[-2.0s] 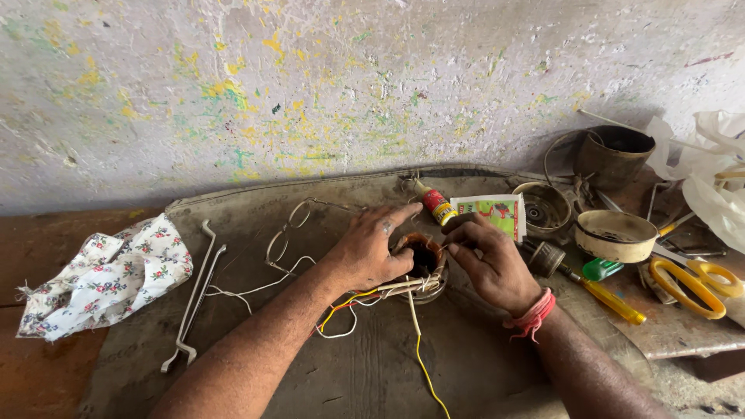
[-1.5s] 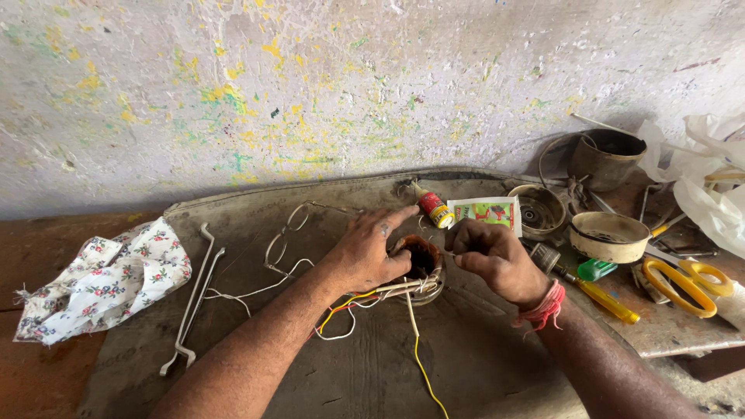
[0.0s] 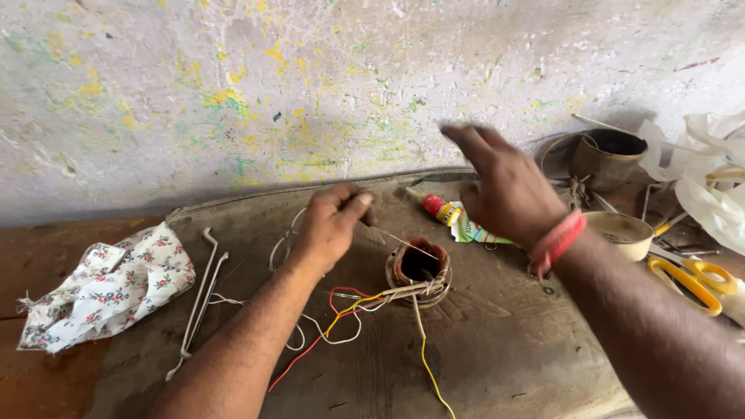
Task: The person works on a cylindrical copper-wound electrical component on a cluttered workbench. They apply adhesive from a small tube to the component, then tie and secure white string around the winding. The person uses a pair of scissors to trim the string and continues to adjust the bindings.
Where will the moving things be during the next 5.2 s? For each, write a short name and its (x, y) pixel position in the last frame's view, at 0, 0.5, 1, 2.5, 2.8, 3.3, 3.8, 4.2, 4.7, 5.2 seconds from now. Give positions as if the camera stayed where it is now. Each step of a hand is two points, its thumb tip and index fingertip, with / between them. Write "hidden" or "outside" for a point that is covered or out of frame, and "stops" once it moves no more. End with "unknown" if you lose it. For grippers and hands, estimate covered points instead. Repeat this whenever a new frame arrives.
white binding string: (320, 329) (338, 347) stops
left hand: (371, 199)/(377, 200) (418, 259)/(408, 191) (409, 263)/(409, 213) (412, 258)/(406, 228) (412, 257)/(405, 229) (429, 247)/(418, 235) (449, 252)/(443, 250) (449, 254)/(445, 249) (426, 259)/(431, 250) (420, 252)/(428, 243)
right hand: (468, 179)/(441, 121) (456, 279)/(441, 243) (450, 280)/(436, 252) (448, 275)/(457, 272) (451, 274)/(463, 261) (448, 286)/(446, 268) (451, 285)/(453, 274) stops

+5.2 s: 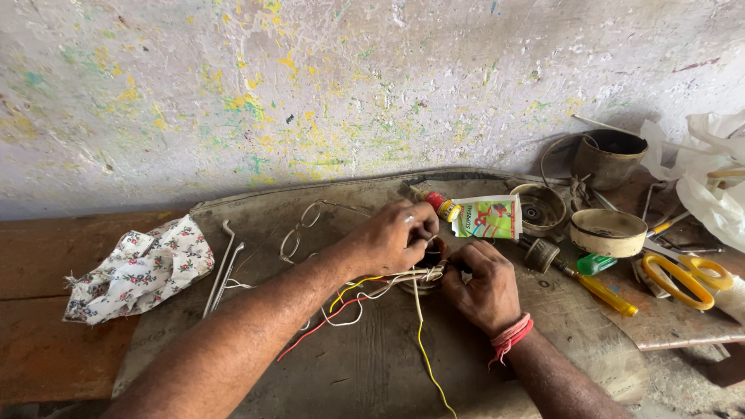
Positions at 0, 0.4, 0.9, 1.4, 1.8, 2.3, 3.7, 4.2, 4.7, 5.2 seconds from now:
white binding string: (343, 324) (343, 324) (343, 324) (343, 324) (343, 324) (343, 324) (343, 324) (343, 324) (329, 323) (316, 323)
thin wire lacing needle: hidden hidden (444, 266) (467, 281) (514, 301) hidden hidden hidden hidden hidden
left hand: (421, 243)/(429, 235) (411, 248)/(438, 226) (409, 246)/(438, 218) (415, 258)/(436, 217) (412, 248)/(435, 214) (426, 238)/(438, 201) (411, 269)/(422, 229) (415, 272)/(426, 231) (412, 271)/(423, 229) (412, 271)/(418, 228)
right hand: (453, 271)/(455, 263) (451, 275)/(452, 264) (451, 281)/(458, 259) (476, 288)/(488, 301) (531, 314)/(530, 315) (633, 176)/(598, 158) (452, 268)/(441, 244) (452, 280)/(459, 262) (510, 206)/(504, 196) (589, 126)/(581, 110)

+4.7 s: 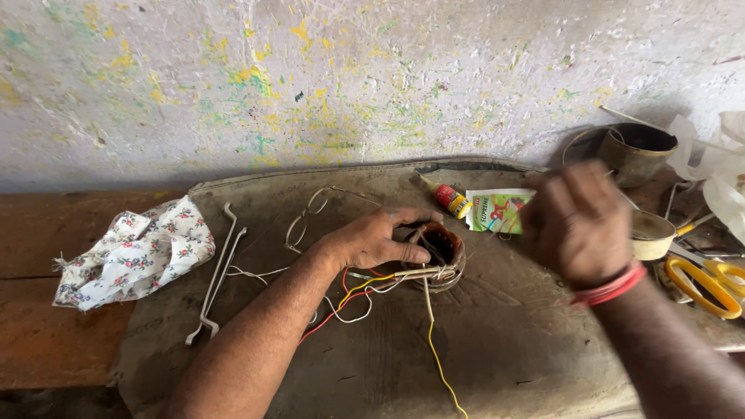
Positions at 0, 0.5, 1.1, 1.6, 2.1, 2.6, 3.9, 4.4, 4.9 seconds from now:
white binding string: (347, 321) (345, 327) (290, 321) (290, 321) (290, 321) (312, 333) (346, 300) (251, 315) (190, 312)
left hand: (427, 264)/(438, 221) (427, 265)/(433, 220) (378, 193)/(378, 174) (407, 287)/(393, 275) (410, 291)/(395, 285) (408, 292)/(403, 296) (326, 305)/(311, 305) (240, 330)/(221, 325) (189, 328)/(169, 338)
right hand: (538, 201)/(534, 191) (636, 118)/(629, 99) (553, 188)/(545, 169) (484, 268)/(484, 252) (481, 275)/(478, 260) (479, 274)/(478, 261) (441, 300)/(437, 278) (439, 301)/(436, 282) (438, 298)/(436, 284)

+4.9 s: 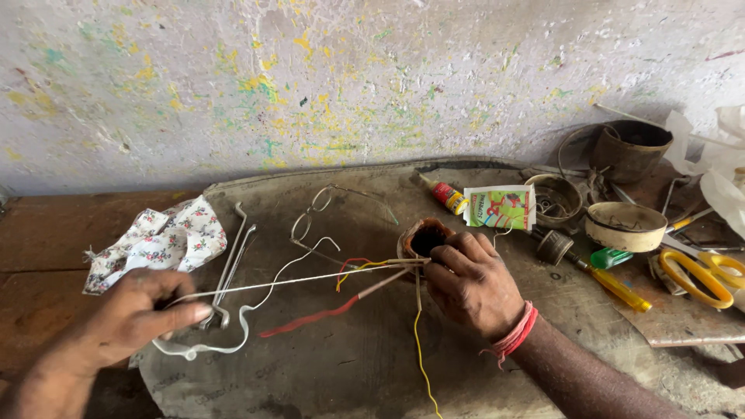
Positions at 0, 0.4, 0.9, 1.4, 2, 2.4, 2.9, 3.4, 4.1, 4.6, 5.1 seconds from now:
white binding string: (204, 296) (218, 231) (276, 209) (276, 209) (276, 209) (300, 220) (321, 236) (341, 245) (397, 280) (445, 308) (442, 297)
left hand: (203, 312)/(186, 322) (92, 223)/(77, 174) (309, 249)/(307, 234) (384, 288)/(385, 273) (396, 289)/(399, 273) (405, 298)/(406, 281) (433, 294)/(426, 285) (442, 300)/(433, 296) (449, 346)/(436, 311) (417, 314)/(419, 292) (416, 312)/(417, 294)
right hand: (430, 284)/(427, 271) (430, 283)/(425, 269) (435, 280)/(432, 258) (433, 282)/(417, 260) (428, 294)/(410, 258) (442, 296)/(431, 276) (460, 276)/(469, 263) (434, 299)/(425, 284) (465, 330)/(474, 338) (483, 289)/(492, 303) (471, 310)/(473, 300)

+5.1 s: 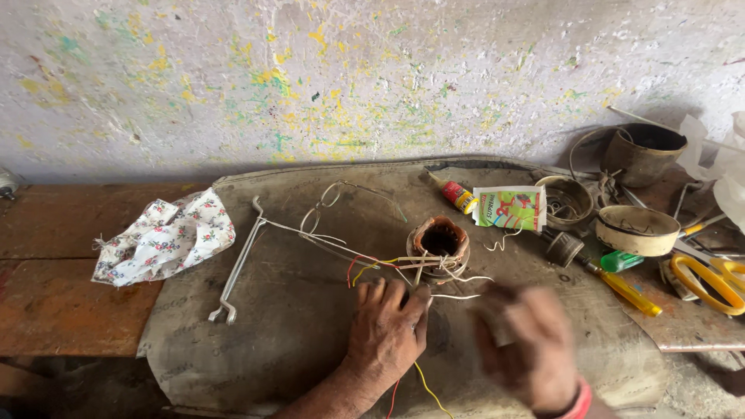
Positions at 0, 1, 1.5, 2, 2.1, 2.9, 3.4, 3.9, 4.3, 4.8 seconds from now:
white binding string: (454, 297) (514, 284) (502, 278) (502, 278) (502, 278) (556, 257) (523, 232) (524, 238) (509, 265) (503, 265)
thin wire lacing needle: hidden hidden hidden hidden hidden hidden hidden hidden (494, 242) (477, 200)
left hand: (422, 311)/(423, 293) (415, 309)/(420, 291) (415, 313)/(419, 292) (413, 314)/(418, 290) (411, 314)/(418, 289) (415, 307)/(419, 289) (403, 305)/(395, 283) (281, 214)/(276, 202) (293, 202)/(292, 196) (400, 189)/(396, 193)
right hand: (481, 311)/(484, 301) (597, 279)/(583, 244) (445, 314)/(439, 294) (435, 323)/(432, 291) (429, 312)/(427, 289) (581, 198)/(579, 188) (521, 288)/(506, 275) (509, 282)/(508, 272) (517, 236)/(515, 230) (498, 207)/(490, 204)

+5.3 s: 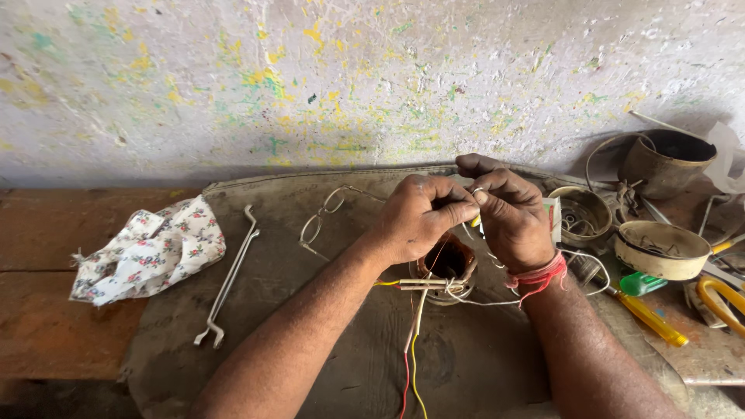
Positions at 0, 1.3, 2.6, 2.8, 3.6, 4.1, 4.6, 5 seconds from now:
white binding string: (512, 285) (501, 246) (557, 257) stops
thin wire lacing needle: (477, 192) (609, 214) (460, 225) (460, 224) (459, 218) stops
left hand: (474, 210)/(474, 207) (432, 186)/(434, 183) (439, 205)/(439, 205) (440, 207)/(441, 205) (440, 209)/(441, 210) (445, 210)/(443, 211) stops
right hand: (481, 195)/(478, 188) (613, 176)/(605, 176) (475, 227)/(475, 237) (474, 226)/(477, 235) (469, 224)/(467, 229) (458, 229)/(458, 226) (459, 226)/(461, 223) (459, 225)/(466, 226)

